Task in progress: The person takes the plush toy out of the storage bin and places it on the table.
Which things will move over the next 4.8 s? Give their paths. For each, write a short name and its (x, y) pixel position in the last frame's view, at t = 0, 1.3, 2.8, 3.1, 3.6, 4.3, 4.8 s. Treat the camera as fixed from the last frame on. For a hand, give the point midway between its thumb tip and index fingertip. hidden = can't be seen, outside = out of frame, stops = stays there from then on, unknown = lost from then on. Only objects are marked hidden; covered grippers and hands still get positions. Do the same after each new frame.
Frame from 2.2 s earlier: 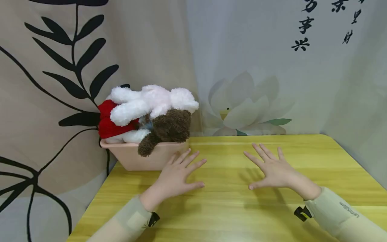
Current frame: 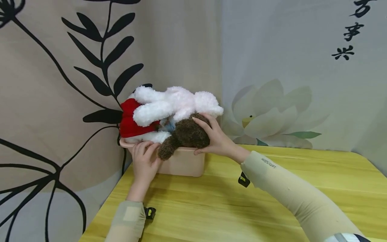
dark brown teddy bear: (187, 134) (190, 113) (185, 112) (181, 114) (179, 117) (208, 78) (262, 57)
right hand: (191, 137) (196, 102) (192, 98) (186, 106) (180, 115) (217, 57) (275, 29)

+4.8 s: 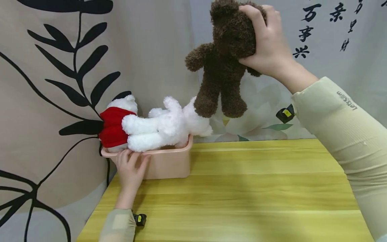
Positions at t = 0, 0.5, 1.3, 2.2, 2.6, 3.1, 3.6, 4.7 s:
dark brown teddy bear: (225, 61) (249, 101) (232, 138) (233, 136) (235, 131) stops
pale pink teddy bear: (169, 126) (169, 126) (169, 126) (169, 126) (169, 126) (170, 121) (181, 95) (298, 141)
right hand: (236, 36) (248, 80) (229, 127) (223, 121) (198, 132) (191, 122) (207, 96) (300, 118)

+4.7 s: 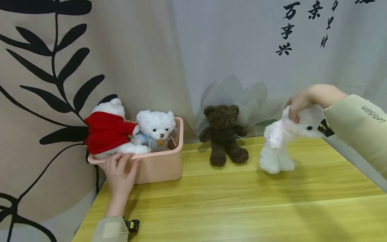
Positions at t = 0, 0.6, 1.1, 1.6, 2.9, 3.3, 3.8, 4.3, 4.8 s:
pale pink teddy bear: (283, 136) (262, 142) (259, 144) (259, 132) (255, 129) stops
white teddy bear in blue hoodie: (155, 138) (155, 138) (155, 138) (155, 138) (155, 138) (155, 138) (152, 136) (149, 137) (148, 133)
right hand: (286, 114) (261, 122) (260, 125) (252, 117) (177, 104) (159, 111) (152, 115) (143, 121) (141, 118)

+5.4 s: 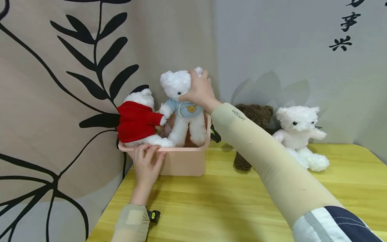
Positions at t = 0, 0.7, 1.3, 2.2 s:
white teddy bear in blue hoodie: (184, 108) (193, 103) (193, 104) (242, 58)
right hand: (180, 84) (195, 80) (196, 83) (254, 26)

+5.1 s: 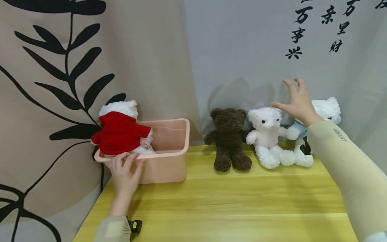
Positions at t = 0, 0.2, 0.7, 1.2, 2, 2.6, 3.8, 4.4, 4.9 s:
white teddy bear in red hoodie: (120, 132) (120, 132) (120, 132) (117, 131) (144, 132) (144, 131) (166, 143) (166, 143) (167, 136)
right hand: (274, 91) (240, 94) (152, 111) (105, 144) (133, 126) (118, 123) (162, 134) (164, 128) (161, 115)

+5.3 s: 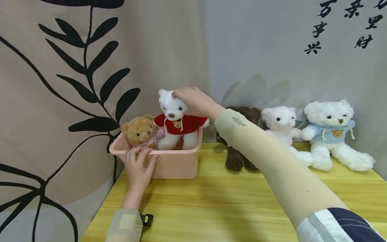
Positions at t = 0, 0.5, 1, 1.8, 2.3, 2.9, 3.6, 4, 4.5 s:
white teddy bear in red hoodie: (180, 123) (180, 131) (179, 129) (217, 92) (250, 131) (250, 180) (247, 172) (248, 170) (248, 169)
right hand: (175, 106) (168, 117) (170, 108) (212, 63) (244, 104) (242, 160) (240, 153) (241, 148) (240, 146)

